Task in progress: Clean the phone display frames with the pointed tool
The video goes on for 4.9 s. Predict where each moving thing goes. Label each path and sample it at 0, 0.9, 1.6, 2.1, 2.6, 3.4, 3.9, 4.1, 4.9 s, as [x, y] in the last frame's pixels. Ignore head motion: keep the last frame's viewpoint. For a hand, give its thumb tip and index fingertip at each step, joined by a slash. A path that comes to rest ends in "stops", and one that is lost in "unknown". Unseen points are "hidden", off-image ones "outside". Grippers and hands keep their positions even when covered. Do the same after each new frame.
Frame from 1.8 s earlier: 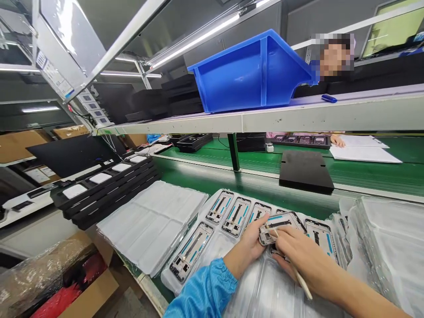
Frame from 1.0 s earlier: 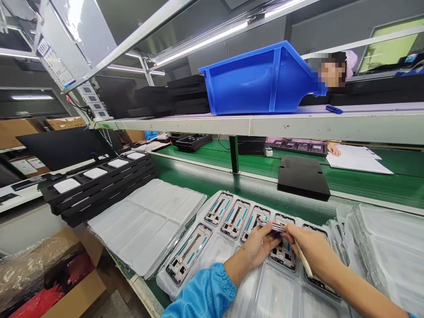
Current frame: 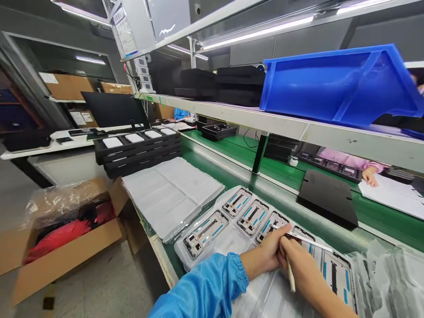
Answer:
phone display frame with blue strips: [306, 240] [288, 234] [288, 234] [282, 229] [281, 230] [284, 236] stops
cream-handled pointed tool: [290, 272] [314, 257] [312, 259] [307, 275] [305, 270] [305, 267] [304, 266] [305, 267] [313, 257]
right hand: [281, 250]/[282, 257] [299, 235]/[308, 246] [300, 234]/[307, 248] [306, 246]/[297, 257] [307, 246]/[300, 257] [297, 242]/[298, 252] [297, 242]/[299, 254] [296, 242]/[297, 251] [293, 237]/[308, 248]

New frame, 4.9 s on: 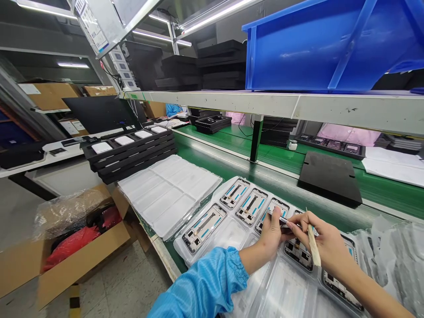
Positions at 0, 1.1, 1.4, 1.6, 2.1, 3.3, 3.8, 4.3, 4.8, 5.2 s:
phone display frame with blue strips: [284, 222] [284, 221] [283, 221] [284, 223] [284, 222] [283, 219] [280, 222] [290, 219] [295, 218] [295, 216]
cream-handled pointed tool: [313, 242] [304, 246] [302, 245] [301, 247] [300, 249] [304, 243] [297, 246] [318, 241] [304, 230] [302, 226]
left hand: [276, 206]/[281, 214] [276, 206]/[282, 213] [277, 206]/[282, 213] [279, 207]/[281, 209] [279, 207]/[280, 211] [277, 206]/[283, 212] [263, 198]/[288, 208] [265, 201]/[287, 209] [265, 202]/[285, 212] [265, 201]/[286, 210]
right hand: [290, 223]/[307, 233] [290, 225]/[301, 236] [292, 225]/[300, 237] [293, 227]/[299, 239] [293, 230]/[295, 242] [291, 225]/[301, 234] [289, 228]/[295, 237] [296, 219]/[286, 225] [286, 223]/[279, 219] [288, 224]/[280, 221]

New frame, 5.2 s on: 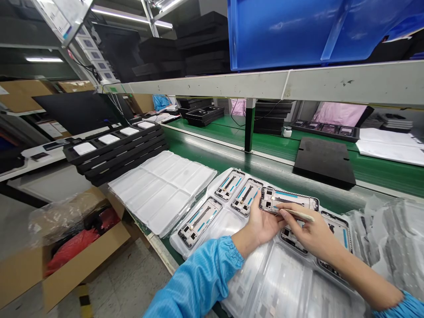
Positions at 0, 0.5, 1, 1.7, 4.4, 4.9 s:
cream-handled pointed tool: [297, 213] [295, 207] [292, 210] [300, 211] hidden [218, 216]
left hand: [259, 191]/[281, 197] [259, 191]/[282, 199] [259, 191]/[281, 197] [261, 192]/[282, 196] [176, 250]/[176, 268] unknown
right hand: [282, 212]/[275, 209] [281, 211]/[277, 214] [282, 211]/[277, 215] [289, 206]/[283, 199] unknown

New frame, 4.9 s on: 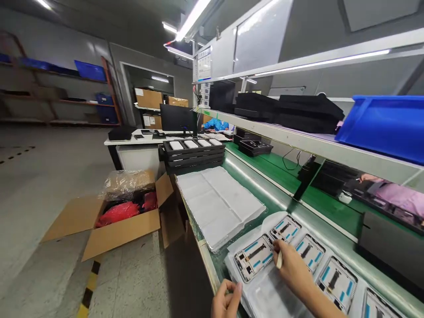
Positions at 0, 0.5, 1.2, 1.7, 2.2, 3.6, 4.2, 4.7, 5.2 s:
phone display frame with blue strips: [256, 256] [256, 256] [255, 254] [329, 268] outside [422, 317] outside outside outside
cream-handled pointed tool: [280, 259] [277, 258] [278, 241] [369, 273] hidden outside outside outside outside
right hand: [275, 251]/[271, 248] [274, 248]/[272, 244] [267, 234]/[269, 234] [356, 267]/[345, 255] outside outside [402, 316]/outside outside outside

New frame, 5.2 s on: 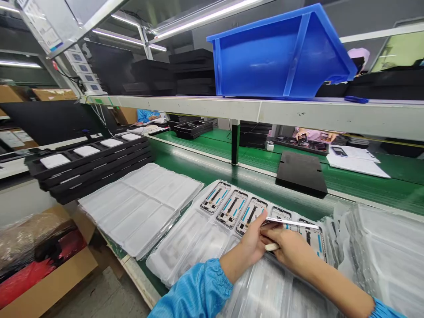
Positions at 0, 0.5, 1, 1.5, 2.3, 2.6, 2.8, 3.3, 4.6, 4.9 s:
phone display frame with blue strips: [291, 223] [295, 225] [272, 223] [271, 225] [269, 223] stops
cream-handled pointed tool: [272, 246] [268, 252] [286, 246] [284, 237] [285, 242] stops
right hand: [279, 246]/[264, 243] [282, 246]/[267, 242] [291, 235]/[269, 221] [294, 233]/[273, 219] [296, 232]/[274, 225] [296, 233]/[274, 226] [296, 234]/[273, 225] [297, 234]/[273, 224] [296, 233]/[273, 224] [290, 229]/[274, 223]

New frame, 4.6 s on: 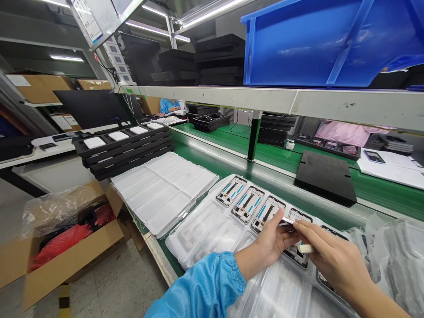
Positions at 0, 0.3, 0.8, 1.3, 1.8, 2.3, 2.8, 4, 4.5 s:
phone display frame with blue strips: [289, 223] [288, 223] [290, 224] [298, 229] [292, 225] [295, 226] stops
cream-handled pointed tool: [305, 249] [307, 249] [306, 246] [294, 254] [311, 250] [314, 241] [308, 242] [299, 238] [293, 247]
left hand: [280, 206]/[293, 222] [279, 206]/[291, 219] [277, 206]/[288, 214] [276, 205]/[290, 213] [261, 200]/[285, 209] [267, 206]/[288, 211] [269, 208]/[288, 213] [266, 204]/[286, 209] [265, 204]/[288, 210]
right hand: [322, 240]/[296, 226] [314, 235]/[296, 225] [299, 231]/[292, 229] [307, 248]/[290, 240] [302, 241]/[291, 233] [294, 232]/[296, 247] [291, 234]/[291, 247] [293, 239]/[286, 236] [296, 246]/[280, 240]

